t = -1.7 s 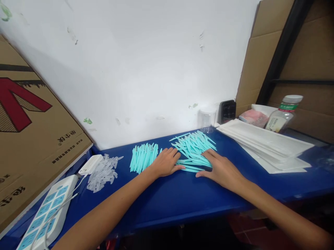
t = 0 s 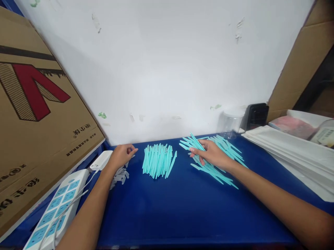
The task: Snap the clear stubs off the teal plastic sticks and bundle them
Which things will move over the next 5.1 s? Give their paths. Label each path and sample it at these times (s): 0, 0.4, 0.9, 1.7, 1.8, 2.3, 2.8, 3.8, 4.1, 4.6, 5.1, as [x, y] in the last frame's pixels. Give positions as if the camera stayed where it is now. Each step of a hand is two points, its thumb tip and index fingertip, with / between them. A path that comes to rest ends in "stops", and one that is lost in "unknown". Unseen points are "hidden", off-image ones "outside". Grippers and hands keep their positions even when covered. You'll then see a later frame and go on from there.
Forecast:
bunch of teal plastic sticks: [195, 144] [196, 145] [194, 144] [192, 150] [191, 149] [190, 154] [191, 150] [191, 151] [190, 152] [191, 152] [189, 155]
teal plastic stick: hidden hidden hidden [178, 157] [178, 156] [178, 161] [182, 157] [180, 161] [179, 164] [179, 164] [178, 168]
left hand: [139, 149]/[135, 153] [127, 154]/[124, 155] [137, 153]/[135, 154] [164, 154]/[164, 152] [164, 154]/[164, 152] [170, 160]/[170, 158] [138, 150]/[137, 150] [157, 150]/[158, 148] [162, 154]/[163, 152] [166, 156]/[165, 154] [169, 160]/[168, 158]
right hand: [191, 149]/[193, 151] [191, 148]/[196, 153] [191, 147]/[192, 150] [184, 157]/[189, 162] [184, 156]/[189, 162] [181, 161]/[187, 166] [186, 155]/[189, 164] [185, 155]/[188, 162] [184, 158]/[188, 163] [184, 157]/[187, 162] [183, 162]/[185, 165]

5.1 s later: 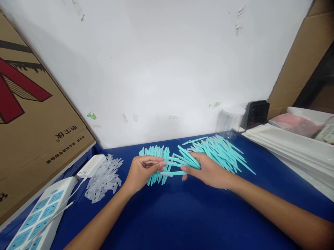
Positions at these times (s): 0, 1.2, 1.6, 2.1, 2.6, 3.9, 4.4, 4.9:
bunch of teal plastic sticks: [188, 159] [192, 155] [195, 152] [190, 158] [189, 160] [196, 149] [196, 150] [195, 152]
teal plastic stick: [176, 174] [193, 215] stops
teal plastic stick: hidden hidden hidden [176, 169] [175, 173] [187, 177] stops
left hand: [165, 165]/[165, 162] [124, 164]/[121, 168] [139, 154]/[137, 155] [160, 164]/[162, 162] [166, 168]/[168, 166] [128, 149]/[126, 150] [123, 158]/[122, 159] [128, 159]/[125, 161]
right hand: [181, 168]/[184, 170] [183, 163]/[187, 169] [187, 157]/[190, 165] [183, 164]/[186, 168] [182, 168]/[184, 171] [190, 152]/[195, 162] [190, 153]/[194, 156] [188, 160]/[195, 163]

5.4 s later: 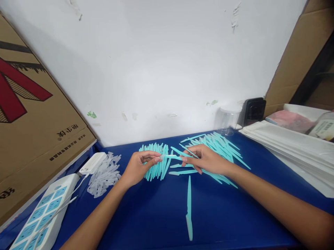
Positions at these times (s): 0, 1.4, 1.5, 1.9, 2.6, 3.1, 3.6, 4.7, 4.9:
bunch of teal plastic sticks: [188, 154] [188, 153] [190, 149] [192, 146] [193, 146] [192, 146] [188, 148] [187, 157] [187, 154]
left hand: [160, 159]/[161, 156] [158, 157]/[159, 156] [149, 152]/[150, 152] [124, 147]/[123, 148] [121, 160]/[117, 161] [127, 152]/[125, 154] [152, 152]/[153, 147] [165, 159]/[164, 163] [153, 153]/[154, 153]
right hand: [183, 159]/[184, 167] [182, 155]/[185, 163] [184, 152]/[189, 159] [191, 148]/[196, 154] [189, 145]/[194, 153] [189, 146]/[194, 154] [186, 150]/[186, 159] [179, 162]/[180, 170] [182, 157]/[185, 166]

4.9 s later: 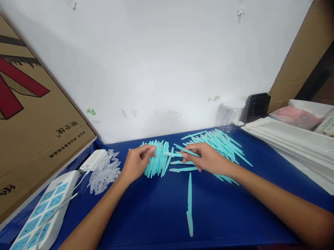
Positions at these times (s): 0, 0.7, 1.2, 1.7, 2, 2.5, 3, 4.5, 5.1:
bunch of teal plastic sticks: [188, 151] [195, 144] [196, 140] [190, 144] [190, 147] [187, 153] [189, 152] hidden hidden
teal plastic stick: hidden hidden hidden hidden hidden hidden hidden [198, 142] [181, 152]
left hand: [153, 150]/[155, 150] [132, 152]/[132, 152] [131, 150]/[131, 150] [133, 142]/[137, 140] [146, 145]/[146, 144] [156, 151]/[156, 151] [157, 151]/[158, 151] [129, 158]/[123, 160] [158, 155]/[160, 152]
right hand: [183, 154]/[185, 163] [191, 144]/[198, 154] [192, 140]/[193, 148] [188, 145]/[192, 152] [186, 148]/[193, 157] [183, 155]/[184, 160] [184, 155]/[185, 162] [193, 143]/[194, 143] [185, 152]/[184, 157]

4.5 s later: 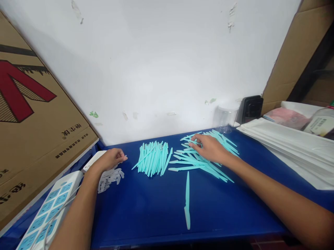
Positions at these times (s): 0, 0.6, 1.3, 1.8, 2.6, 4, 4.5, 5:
teal plastic stick: [195, 142] [178, 151] [180, 152] [180, 159] hidden hidden hidden hidden
left hand: [131, 158]/[124, 160] [158, 154]/[159, 152] [159, 154]/[162, 153] [165, 161]/[167, 160] [198, 208]/[186, 191] [211, 174]/[195, 156] [202, 178]/[192, 159] [200, 180]/[189, 158]
right hand: [190, 143]/[192, 143] [182, 151]/[182, 156] [180, 154]/[177, 152] [177, 159]/[174, 158] [183, 169]/[181, 156] [223, 175]/[233, 179] [209, 156]/[215, 157] [188, 135]/[188, 131]

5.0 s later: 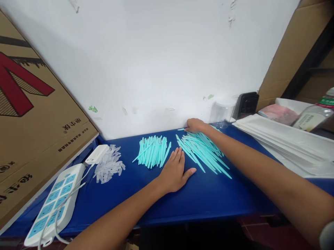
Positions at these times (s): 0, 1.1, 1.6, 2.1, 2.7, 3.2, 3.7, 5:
bundle of capped teal sticks: hidden [162, 152] [162, 152] [162, 152] [165, 147] [174, 142] [172, 149] [181, 150]
left hand: [196, 170]/[186, 151] [193, 171]/[186, 152] [194, 170]/[189, 149] [198, 181]/[192, 188] [199, 183]/[190, 190] [166, 147]/[168, 147] [171, 155]/[186, 153] [159, 136]/[163, 130]
right hand: [186, 130]/[186, 127] [191, 128]/[196, 129] [179, 146]/[184, 146] [156, 151]/[167, 149] [163, 153]/[166, 147] [172, 147]/[175, 148] [174, 160]/[175, 149] [178, 152]/[180, 160]

